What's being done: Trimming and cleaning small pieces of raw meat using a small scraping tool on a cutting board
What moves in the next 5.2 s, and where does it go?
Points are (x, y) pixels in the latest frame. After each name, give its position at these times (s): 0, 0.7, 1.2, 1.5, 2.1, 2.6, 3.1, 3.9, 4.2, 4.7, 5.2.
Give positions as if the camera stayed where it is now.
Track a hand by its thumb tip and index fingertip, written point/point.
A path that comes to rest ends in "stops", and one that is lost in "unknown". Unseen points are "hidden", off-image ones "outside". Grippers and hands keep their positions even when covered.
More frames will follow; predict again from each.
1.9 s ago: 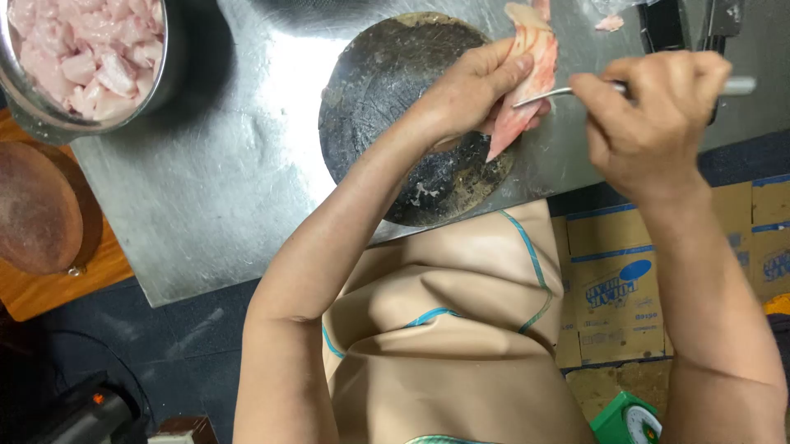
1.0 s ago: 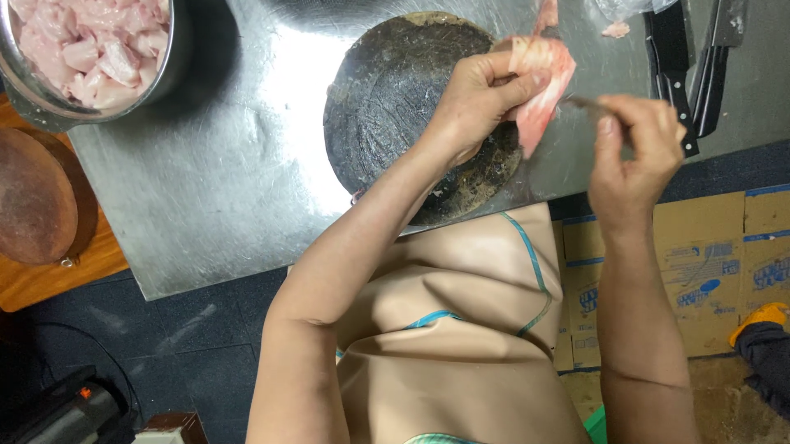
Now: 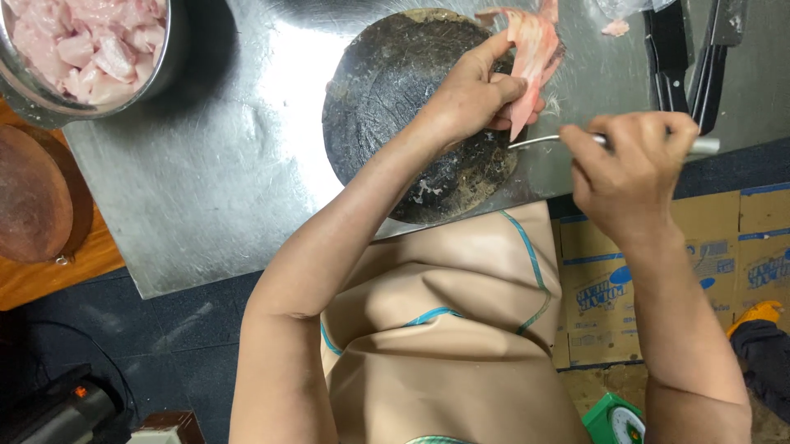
pink and pale strip of pork skin: (532, 59) (489, 147) (493, 144) (481, 141) (463, 160) (457, 158) (473, 156) (497, 141) (494, 148) (495, 108) (504, 94)
small metal scraping razor: (607, 139) (588, 138) (542, 150) (530, 152) (505, 155) (529, 175) (545, 167) (564, 154) (559, 156) (572, 158) (563, 142)
left hand: (522, 89)/(542, 37) (490, 142)/(500, 129) (492, 143)/(497, 123) (480, 138)/(486, 119) (462, 141)/(469, 138) (456, 149)/(462, 153) (473, 141)/(481, 141) (492, 123)/(497, 129) (492, 132)/(495, 138) (490, 95)/(491, 104) (507, 100)/(501, 85)
right hand: (598, 139)/(567, 137) (589, 141)/(579, 129) (544, 154)/(535, 139) (531, 158)/(519, 143) (517, 162)/(496, 141) (515, 180)/(494, 169) (534, 179)/(507, 162) (550, 157)/(522, 152) (538, 163)/(515, 159) (571, 164)/(531, 160) (570, 146)/(560, 128)

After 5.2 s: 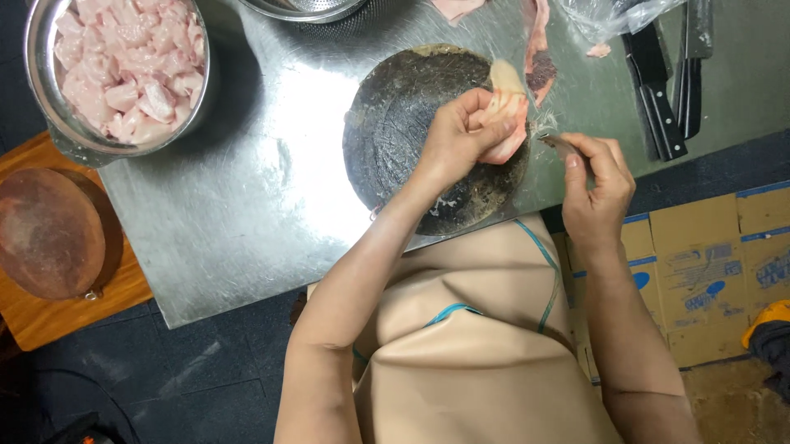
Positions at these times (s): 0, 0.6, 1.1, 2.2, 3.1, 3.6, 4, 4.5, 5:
pink and pale strip of pork skin: (509, 113) (498, 105) (494, 123) (436, 152) (435, 160) (444, 148) (451, 140) (456, 129) (464, 128)
small metal scraping razor: (568, 150) (558, 166) (585, 137) (530, 153) (479, 150) (498, 128) (535, 150) (554, 157) (539, 156)
left hand: (512, 118)/(505, 106) (503, 104)/(489, 96) (495, 137)/(502, 115) (429, 144)/(412, 143) (423, 140)/(417, 162) (435, 139)/(432, 163) (456, 137)/(449, 129) (452, 111)/(465, 123) (473, 124)/(472, 121)
right hand: (575, 153)/(564, 138) (552, 167)/(537, 155) (549, 130)/(553, 124) (509, 160)/(494, 148) (451, 149)/(437, 150) (478, 130)/(458, 134) (531, 153)/(495, 157) (537, 155)/(515, 166) (525, 161)/(509, 157)

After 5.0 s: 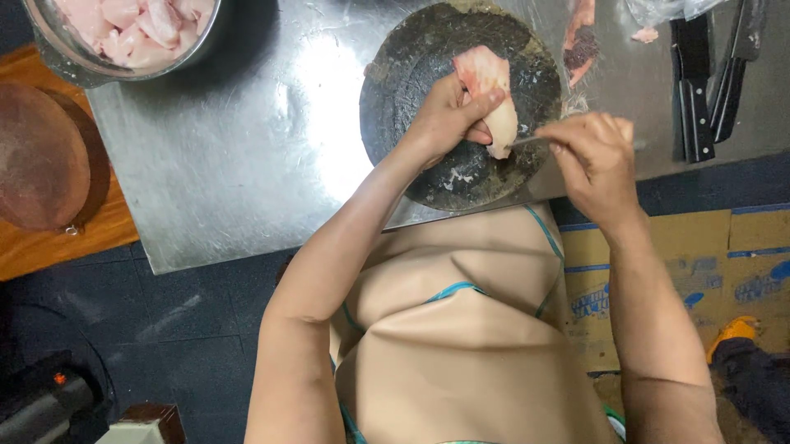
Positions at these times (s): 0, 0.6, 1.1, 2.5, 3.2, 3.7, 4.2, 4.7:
pink and pale strip of pork skin: (492, 99) (505, 101) (505, 104) (419, 91) (419, 91) (419, 91) (467, 89) (525, 119)
small metal scraping razor: (568, 139) (587, 144) (594, 146) (578, 180) (608, 208) (608, 203) (583, 162) (568, 149)
left hand: (503, 95)/(500, 93) (519, 117)/(514, 103) (510, 97)/(491, 111) (591, 141)/(595, 132) (562, 122)/(568, 83) (519, 84)/(535, 49) (467, 60)/(470, 52) (526, 92)/(539, 85)
right hand: (552, 143)/(536, 136) (580, 150)/(563, 139) (579, 150)/(548, 145) (576, 188)/(588, 161) (606, 213)/(617, 189) (607, 204)/(618, 182) (579, 181)/(593, 147) (572, 154)/(575, 128)

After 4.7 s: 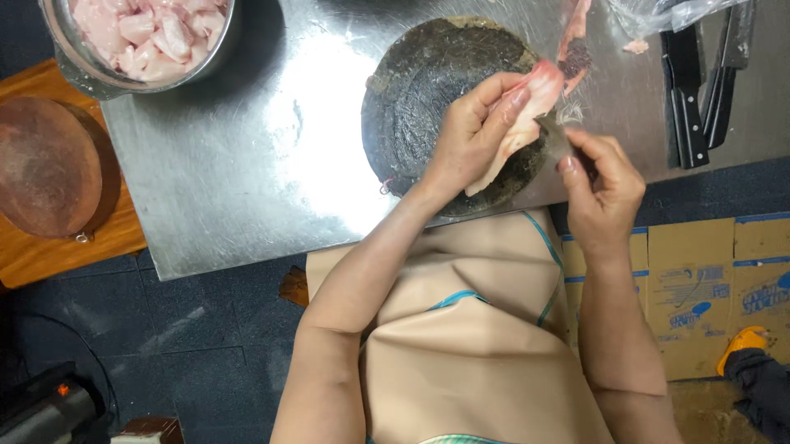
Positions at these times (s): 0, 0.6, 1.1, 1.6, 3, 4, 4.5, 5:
pink and pale strip of pork skin: (521, 123) (525, 123) (513, 114) (517, 138) (514, 140) (495, 139) (498, 125) (498, 134)
small metal scraping razor: (564, 153) (567, 155) (577, 176) (594, 133) (576, 145) (555, 163) (544, 154) (565, 124)
left hand: (522, 98)/(534, 92) (524, 95)/(535, 87) (506, 83)/(520, 73) (526, 113)/(518, 126) (510, 122)/(513, 119) (505, 119)/(497, 141) (508, 91)/(508, 116) (496, 112)/(482, 135)
right hand: (568, 157)/(570, 133) (574, 161)/(571, 139) (564, 175)/(556, 158) (588, 127)/(568, 130) (560, 146)/(535, 142) (546, 164)/(524, 161) (534, 158)/(508, 149) (553, 121)/(532, 116)

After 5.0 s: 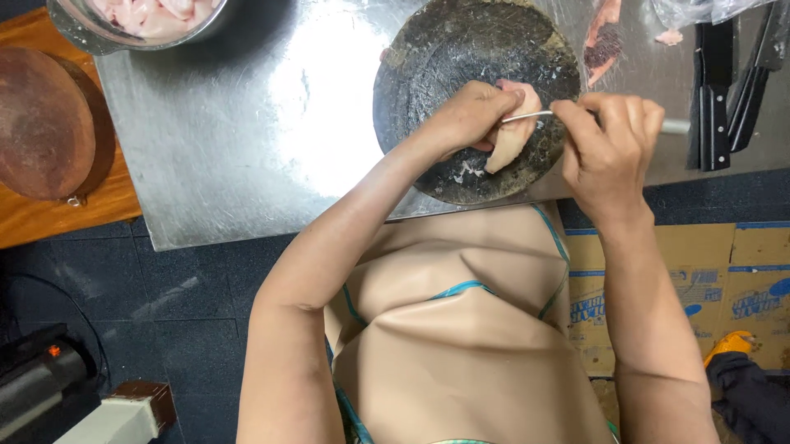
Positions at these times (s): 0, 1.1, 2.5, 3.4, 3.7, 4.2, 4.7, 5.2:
pink and pale strip of pork skin: (516, 123) (483, 131) (515, 128) (504, 134) (498, 132) (491, 128) (484, 131) (475, 127)
small metal scraping razor: (590, 117) (573, 90) (578, 159) (557, 134) (532, 139) (543, 121) (524, 126) (513, 137)
left hand: (516, 99)/(499, 123) (445, 158)/(445, 139) (504, 140)/(506, 138) (510, 132)/(519, 97) (500, 134)/(507, 100) (490, 127)/(499, 91) (486, 129)/(500, 94) (476, 124)/(489, 96)
right hand: (577, 113)/(556, 107) (573, 113)/(574, 82) (576, 170)/(582, 142) (560, 141)/(559, 105) (539, 152)/(533, 120) (544, 132)/(546, 99) (526, 135)/(526, 106) (515, 148)/(514, 119)

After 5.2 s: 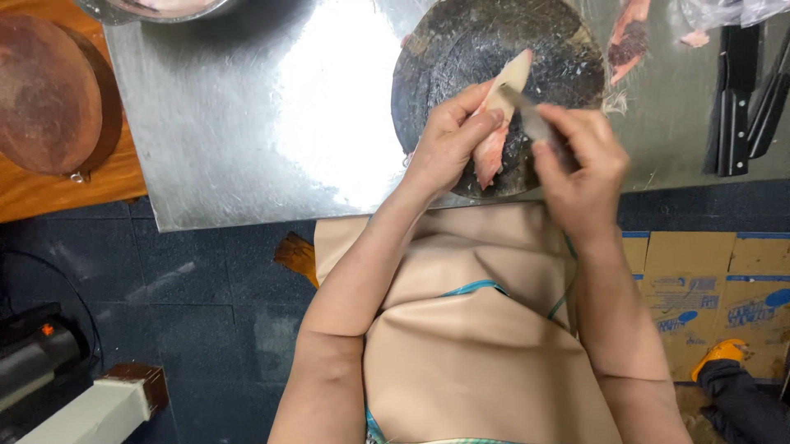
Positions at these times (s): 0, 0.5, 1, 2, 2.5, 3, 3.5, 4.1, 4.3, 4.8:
pink and pale strip of pork skin: (499, 117) (490, 112) (488, 111) (477, 119) (479, 115) (482, 112) (491, 140) (469, 161) (500, 138) (528, 140)
small metal scraping razor: (539, 128) (536, 134) (539, 131) (544, 124) (546, 105) (528, 131) (623, 107) (615, 134) (623, 109) (610, 116)
left hand: (501, 113)/(515, 85) (491, 108)/(507, 78) (489, 106)/(503, 72) (479, 99)/(502, 67) (478, 93)/(501, 61) (478, 97)/(501, 62) (488, 138)/(535, 109) (470, 147)/(524, 145) (503, 128)/(540, 107) (536, 131)/(553, 100)
right hand: (541, 140)/(542, 109) (537, 146)/(539, 114) (538, 143)/(543, 113) (547, 133)/(544, 105) (545, 118)/(555, 87) (520, 144)/(533, 112) (630, 103)/(620, 94) (638, 121)/(581, 136) (641, 96)/(627, 93) (612, 121)/(611, 102)

